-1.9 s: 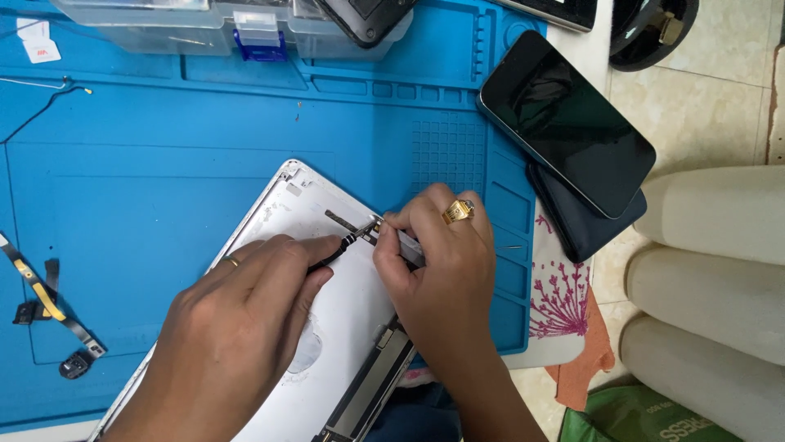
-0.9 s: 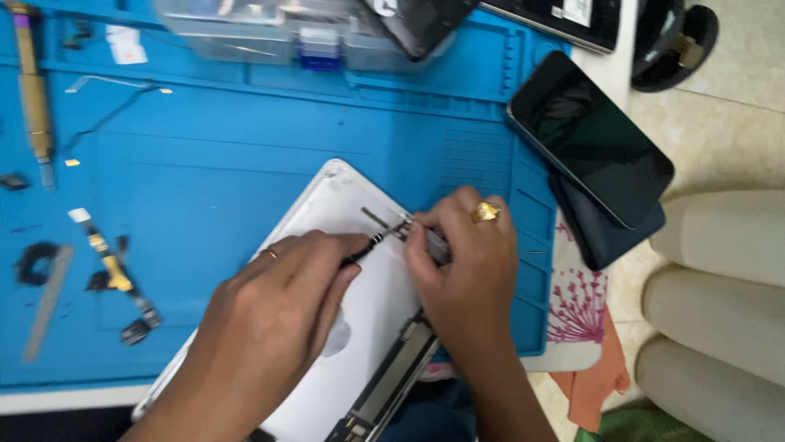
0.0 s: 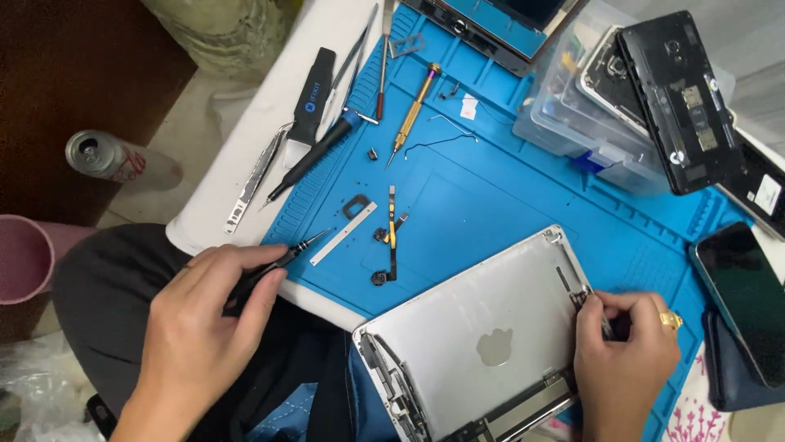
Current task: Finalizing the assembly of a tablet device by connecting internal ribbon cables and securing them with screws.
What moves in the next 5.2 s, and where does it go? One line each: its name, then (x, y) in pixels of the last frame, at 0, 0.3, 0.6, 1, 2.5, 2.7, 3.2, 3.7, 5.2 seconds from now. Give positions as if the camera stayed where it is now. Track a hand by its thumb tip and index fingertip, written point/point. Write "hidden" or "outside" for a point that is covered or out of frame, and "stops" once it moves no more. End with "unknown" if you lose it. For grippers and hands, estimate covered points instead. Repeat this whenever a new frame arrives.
black precision screwdriver: (267, 266) (269, 258) (287, 271) (287, 259) (290, 214) (281, 214) (262, 234) (276, 241) (515, 315)
left hand: (277, 274)/(276, 257) (277, 266)/(278, 252) (298, 270)/(298, 264) (295, 262)/(295, 254) (300, 214)/(298, 203) (289, 215)/(289, 202) (271, 235)/(268, 225) (286, 245)/(280, 234) (499, 323)/(508, 313)
right hand: (600, 299)/(596, 306) (603, 298)/(601, 305) (605, 302)/(601, 298) (604, 306)/(604, 295) (616, 307)/(612, 305) (618, 307)/(615, 305) (621, 308)/(618, 304) (620, 308)/(619, 302) (547, 318)/(573, 301)

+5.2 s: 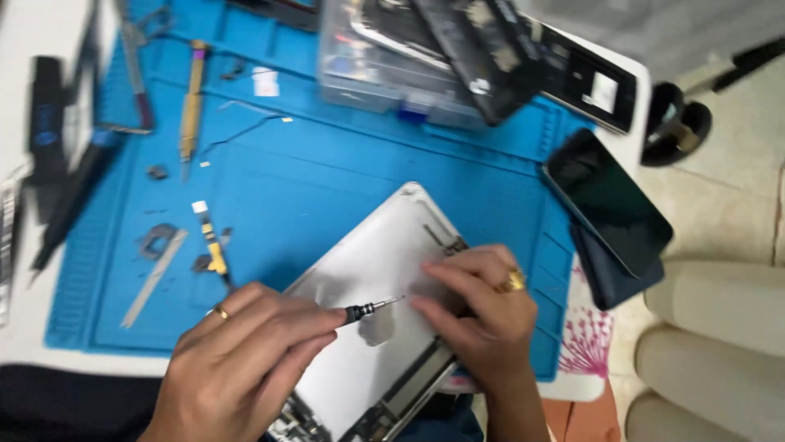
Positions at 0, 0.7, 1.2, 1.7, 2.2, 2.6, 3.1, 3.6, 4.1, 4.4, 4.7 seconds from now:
black precision screwdriver: (343, 317) (372, 305) (372, 304) (375, 299) (407, 269) (421, 274) (423, 269) stops
left hand: (325, 334)/(335, 317) (366, 321)/(369, 307) (363, 320)/(370, 303) (367, 315)/(371, 296) (408, 286)/(417, 257) (420, 286)/(423, 265) (423, 282)/(427, 258) stops
right hand: (409, 292)/(429, 266) (415, 289)/(427, 282) (416, 289)/(426, 282) (421, 286)/(442, 260) (481, 247)/(467, 231) (476, 250)/(466, 238) stops

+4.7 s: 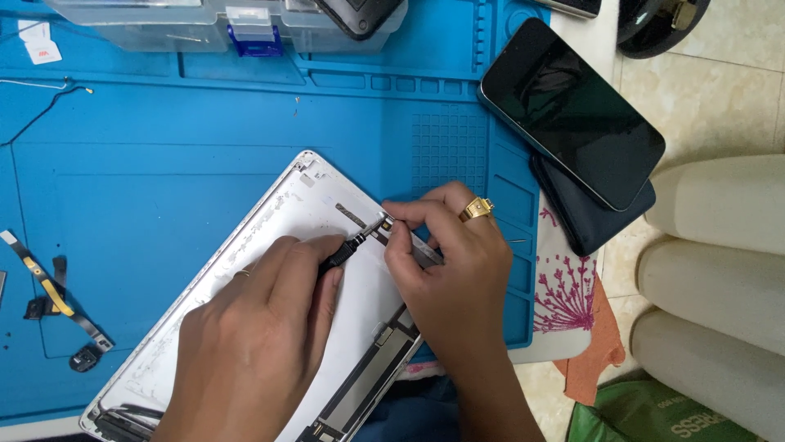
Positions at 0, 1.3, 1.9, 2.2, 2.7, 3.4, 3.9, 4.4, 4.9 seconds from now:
silver tablet housing: (296, 327) (295, 327) (293, 334) (279, 338) (283, 339) (289, 333) stops
black precision screwdriver: (334, 259) (340, 256) (350, 259) (353, 256) (356, 255) (352, 259) (357, 250) (349, 260) (357, 253)
left hand: (333, 274)/(336, 245) (347, 273)/(337, 245) (356, 275)/(343, 255) (362, 279)/(347, 249) (361, 272)/(354, 247) (358, 262)/(355, 243) (359, 255)/(354, 242) (366, 259)/(354, 239) (368, 267)/(344, 257)

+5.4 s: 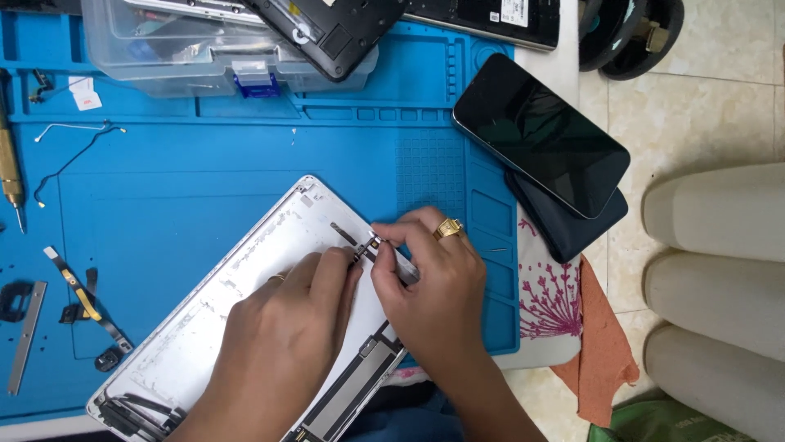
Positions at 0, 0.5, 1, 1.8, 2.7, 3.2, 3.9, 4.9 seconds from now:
left hand: (356, 280)/(343, 276) (347, 281)/(347, 264) (327, 283)/(350, 255) (340, 277)/(344, 263) (356, 269)/(336, 278) (358, 270)/(346, 265) (354, 271)/(351, 259) (355, 278)/(348, 263)

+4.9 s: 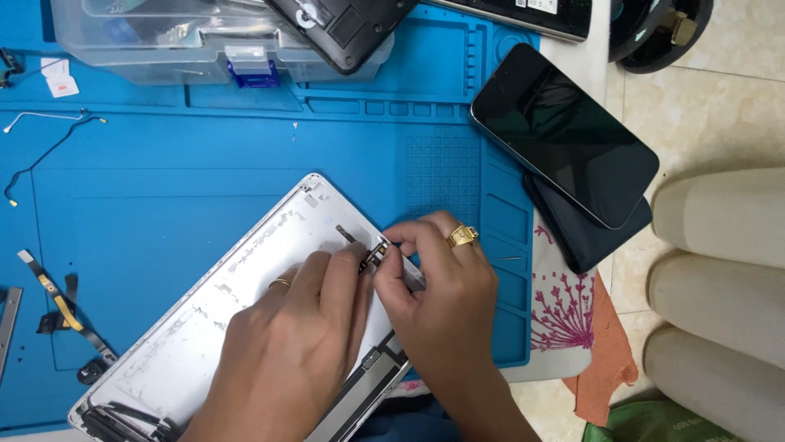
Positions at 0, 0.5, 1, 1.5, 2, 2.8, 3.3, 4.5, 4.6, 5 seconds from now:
silver tablet housing: (288, 346) (289, 346) (290, 338) (306, 313) (408, 294) (311, 301) (304, 302) stops
black precision screwdriver: (364, 263) (360, 267) (65, 423) outside outside outside outside outside outside outside
left hand: (359, 284)/(351, 267) (358, 282)/(345, 281) (91, 402)/(107, 377) outside outside outside outside outside outside outside
right hand: (398, 249)/(390, 239) (398, 246)/(388, 239) (443, 304)/(429, 290) (330, 422)/(325, 431) (501, 319)/(485, 261) (310, 222)/(263, 202) (152, 389)/(102, 358) (176, 347)/(131, 333) (180, 346)/(126, 344) (180, 352)/(129, 352)

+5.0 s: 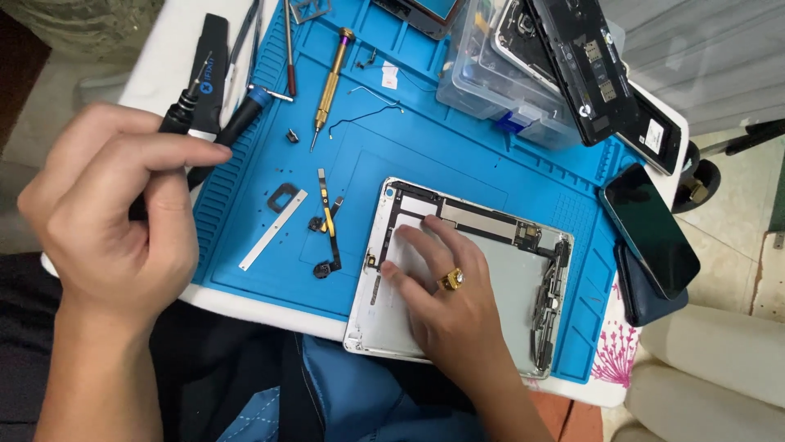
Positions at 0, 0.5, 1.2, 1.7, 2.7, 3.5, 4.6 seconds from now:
black precision screwdriver: (173, 126) (266, 183) (212, 156) (167, 135) (121, 132) (157, 136) (157, 136)
black and yellow ribbon cable: (329, 220) (329, 220) (329, 220) (329, 220) (329, 220) (329, 220) (338, 238)
left hand: (151, 147)/(215, 148) (317, 217)/(307, 191) (270, 200)/(275, 169) (173, 153)/(159, 88) (131, 147)/(119, 113) (107, 118)/(102, 108) (129, 115)/(136, 107)
right hand: (398, 281)/(389, 265) (445, 258)/(430, 247) (618, 238)/(655, 210) (431, 256)/(432, 220) (574, 248)/(592, 218) (366, 228)/(352, 199) (334, 210)/(337, 194)

